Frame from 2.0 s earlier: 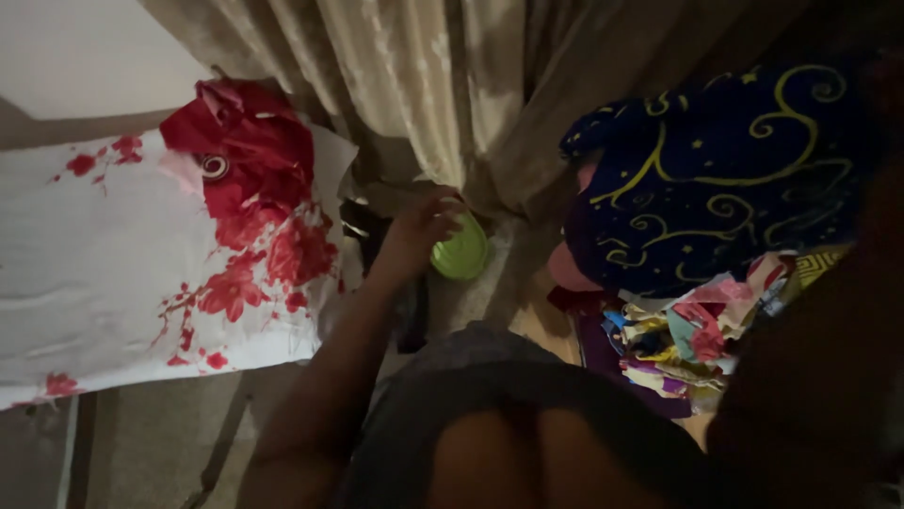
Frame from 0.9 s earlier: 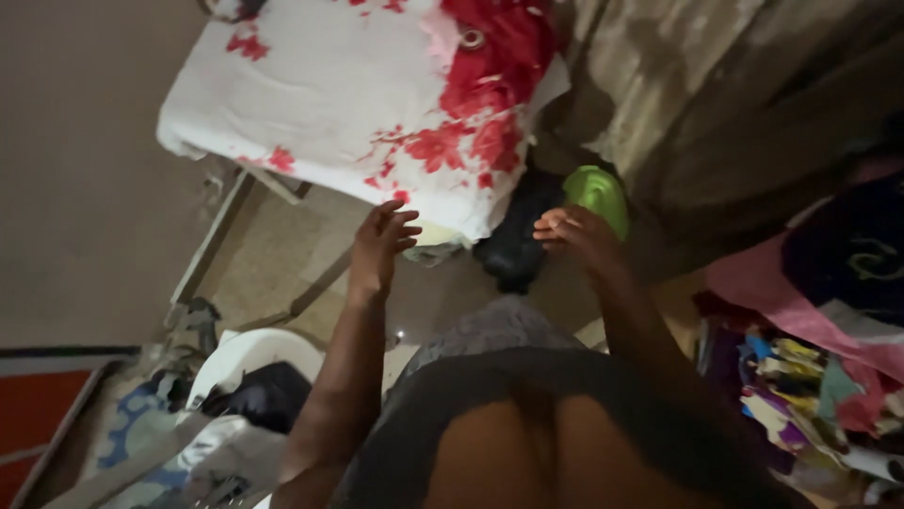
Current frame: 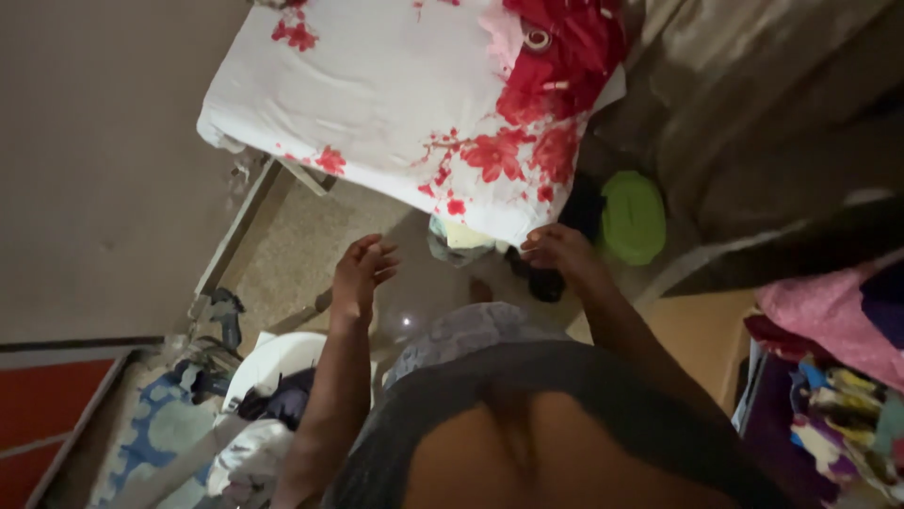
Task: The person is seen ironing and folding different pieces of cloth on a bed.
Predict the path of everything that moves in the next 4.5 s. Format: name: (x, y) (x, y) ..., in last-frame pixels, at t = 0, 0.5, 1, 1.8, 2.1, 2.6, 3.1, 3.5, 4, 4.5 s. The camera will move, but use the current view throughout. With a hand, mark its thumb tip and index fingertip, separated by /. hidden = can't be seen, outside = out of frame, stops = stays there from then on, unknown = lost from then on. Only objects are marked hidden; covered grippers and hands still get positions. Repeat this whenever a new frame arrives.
red cloth with spiral pattern: (568, 45) (568, 45) outside (590, 19) (555, 31) (474, 78) (465, 99) (463, 128) (455, 147) (461, 118)
left hand: (374, 246)/(380, 236) (366, 138)/(370, 139) (357, 84)/(359, 88) (340, 66)/(343, 69) (364, 74)/(369, 75) (381, 71)/(380, 79) (366, 93)/(367, 72) (360, 128)/(362, 117) (371, 148)/(366, 136) (387, 136)/(370, 124)
right hand: (537, 235)/(531, 238) (535, 112)/(536, 108) outside (585, 14)/(599, 10) (488, 75)/(495, 68) (395, 110)/(391, 100) (411, 141)/(413, 140) (515, 114)/(522, 115) (517, 97)/(544, 77) (540, 61)/(545, 60)

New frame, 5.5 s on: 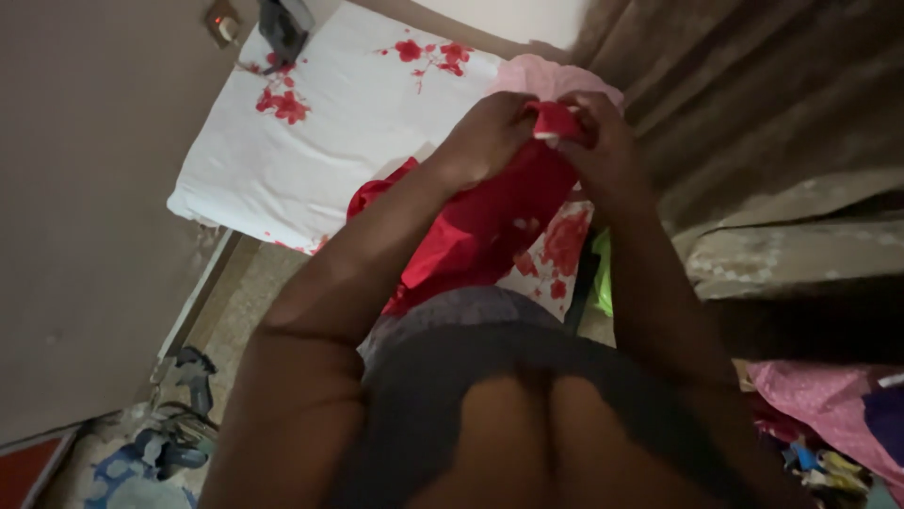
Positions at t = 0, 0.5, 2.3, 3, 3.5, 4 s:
red cloth with spiral pattern: (487, 219) (488, 139) (474, 62) (523, 10) (454, 93) (446, 152)
left hand: (529, 120)/(537, 109) (454, 90)/(444, 60) unknown
right hand: (561, 142)/(567, 108) (667, 11)/outside (703, 127)/(708, 130) (732, 128)/(743, 121) (616, 198)/(628, 188) (554, 254)/(549, 251)

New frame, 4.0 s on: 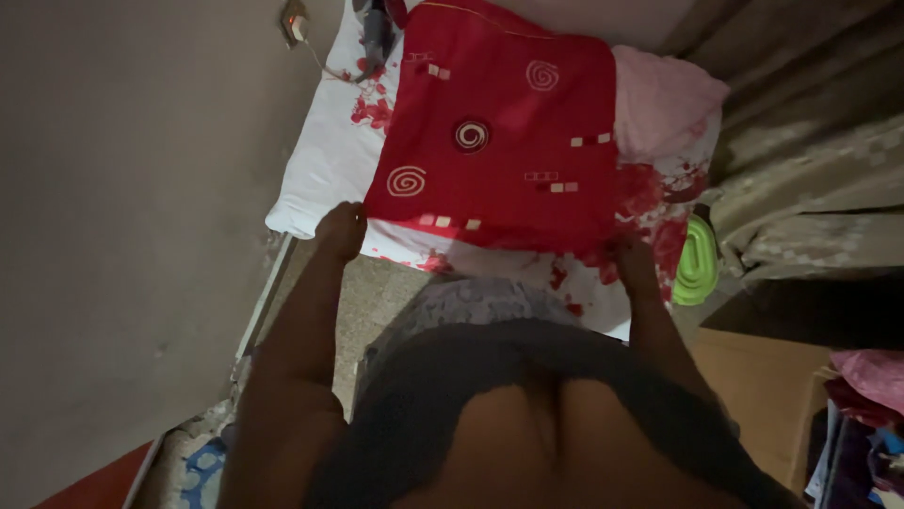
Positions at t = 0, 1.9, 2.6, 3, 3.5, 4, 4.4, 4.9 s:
red cloth with spiral pattern: (501, 139) (651, 17) (491, 135) (488, 130) (491, 138) (496, 112) (510, 79) (505, 87)
pink cloth: (667, 105) (667, 105) (667, 105) (667, 105) (667, 105) (667, 105) (682, 55) (699, 112)
left hand: (364, 212)/(362, 213) outside (323, 177)/(327, 178) (299, 158)/(303, 158) (344, 209)/(340, 205) (364, 221)/(345, 203) (370, 219)/(354, 194) (370, 213)/(352, 191)
right hand: (612, 247)/(605, 243) (838, 87)/(840, 62) (599, 246)/(589, 234) (589, 242)/(584, 231) (568, 267)/(565, 264) (602, 210)/(602, 205) (621, 161)/(622, 153) (661, 187)/(667, 177)

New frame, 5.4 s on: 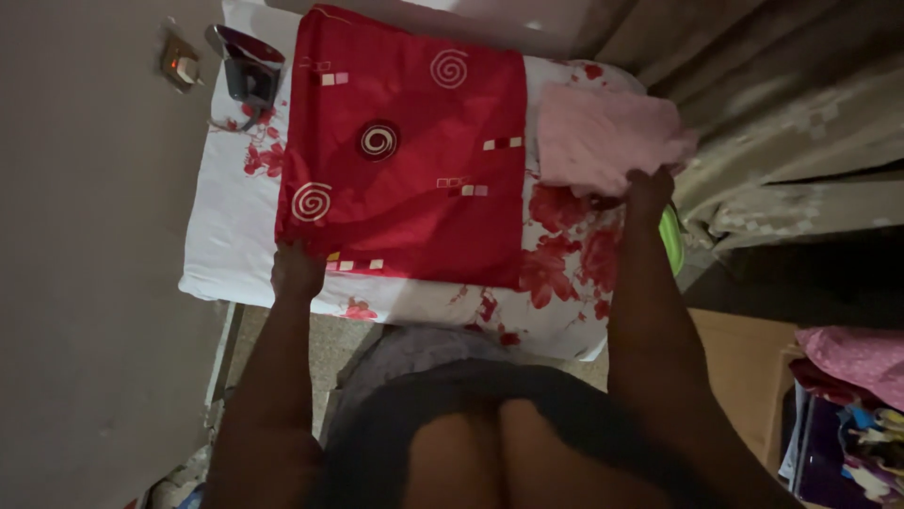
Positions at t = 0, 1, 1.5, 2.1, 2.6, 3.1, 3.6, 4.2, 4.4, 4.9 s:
red cloth with spiral pattern: (404, 153) (401, 163) (373, 167) (343, 134) stops
pink cloth: (610, 139) (584, 130) stops
electric clothes iron: (250, 71) (250, 71) (250, 71) (264, 86) (229, 92) (347, 224) (351, 195) (348, 237) (341, 184) (320, 199)
left hand: (326, 253)/(301, 244) (324, 252)/(289, 246) (312, 258)/(295, 256) (293, 260)/(289, 248) (211, 213)/(208, 203) (315, 196)/(303, 188) (322, 225)/(319, 225) (322, 220)/(323, 222) (324, 225)/(324, 225) (303, 216)/(294, 233)
right hand: (631, 170)/(643, 155) (562, 234)/(555, 232) (473, 204)/(471, 206) (285, 130)/(292, 108) (264, 102)/(268, 99) (379, 204)/(376, 218) (367, 178)/(370, 195) (368, 221)/(371, 241) (360, 164)/(364, 185) (342, 189)/(339, 194)

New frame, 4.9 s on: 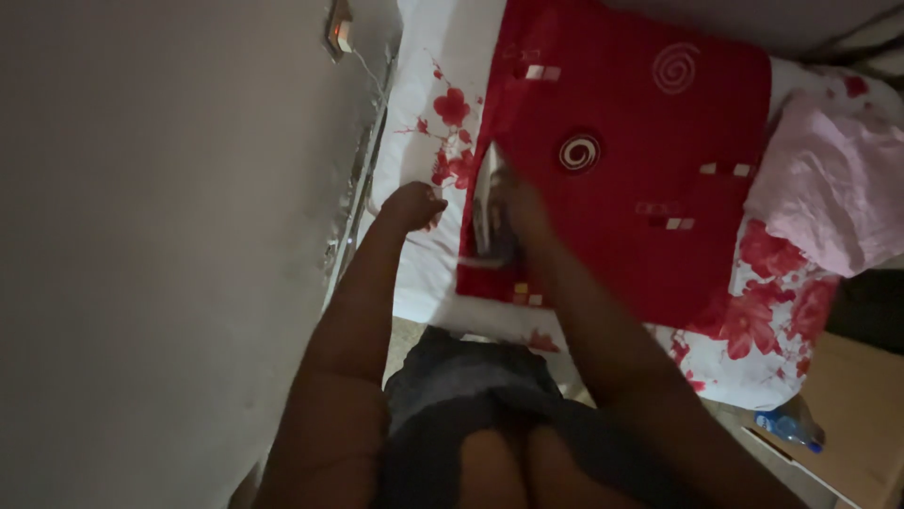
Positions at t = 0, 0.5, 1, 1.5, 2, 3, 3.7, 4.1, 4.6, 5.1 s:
electric clothes iron: (493, 206) (511, 130) (487, 253) (480, 240) (483, 198) (584, 144) (551, 97) (525, 152) (526, 70) (525, 182)
left hand: (445, 206)/(432, 223) (446, 200)/(439, 221) (441, 195)/(436, 217) (438, 192)/(432, 210) (417, 180)/(412, 182) (495, 245)/(487, 200) (496, 231)/(482, 188) (497, 232)/(483, 186) (501, 222)/(482, 180) (492, 210)/(488, 176)
right hand: (497, 187)/(490, 190) (516, 94)/(510, 102) (489, 235)/(483, 237) (478, 217)/(477, 224) (478, 165)/(479, 176) (597, 107)/(586, 122) (558, 63)/(548, 78) (526, 144)/(524, 130) (534, 29)/(528, 54) (523, 168)/(525, 187)

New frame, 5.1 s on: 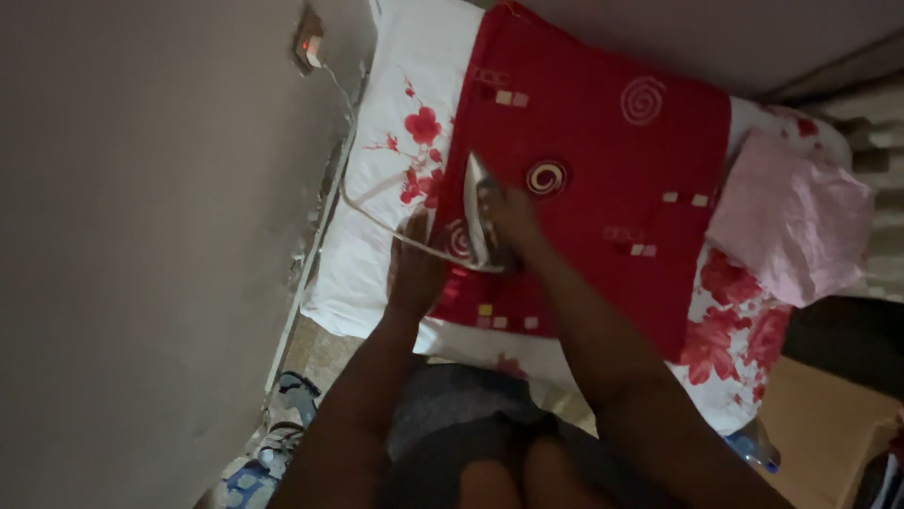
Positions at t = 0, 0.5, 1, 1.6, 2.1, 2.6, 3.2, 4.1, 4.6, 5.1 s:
electric clothes iron: (484, 215) (538, 193) (561, 196) (542, 218) (548, 164) (531, 226) (572, 267) (574, 295) (609, 201) (645, 243)
left hand: (448, 247)/(444, 213) (446, 257)/(433, 220) (447, 258)/(430, 218) (449, 252)/(433, 213) (449, 248)/(432, 204) (475, 184)/(479, 149) (480, 172)/(472, 130) (480, 175)/(475, 132) (519, 179)/(515, 132) (525, 178)/(519, 129)
right hand: (484, 197)/(486, 215) (544, 165)/(540, 180) (572, 165)/(570, 184) (543, 199)/(539, 217) (555, 132)/(546, 146) (534, 200)/(534, 219) (583, 243)/(573, 255) (576, 275)/(568, 289) (621, 168)/(615, 186) (663, 215)/(658, 223)

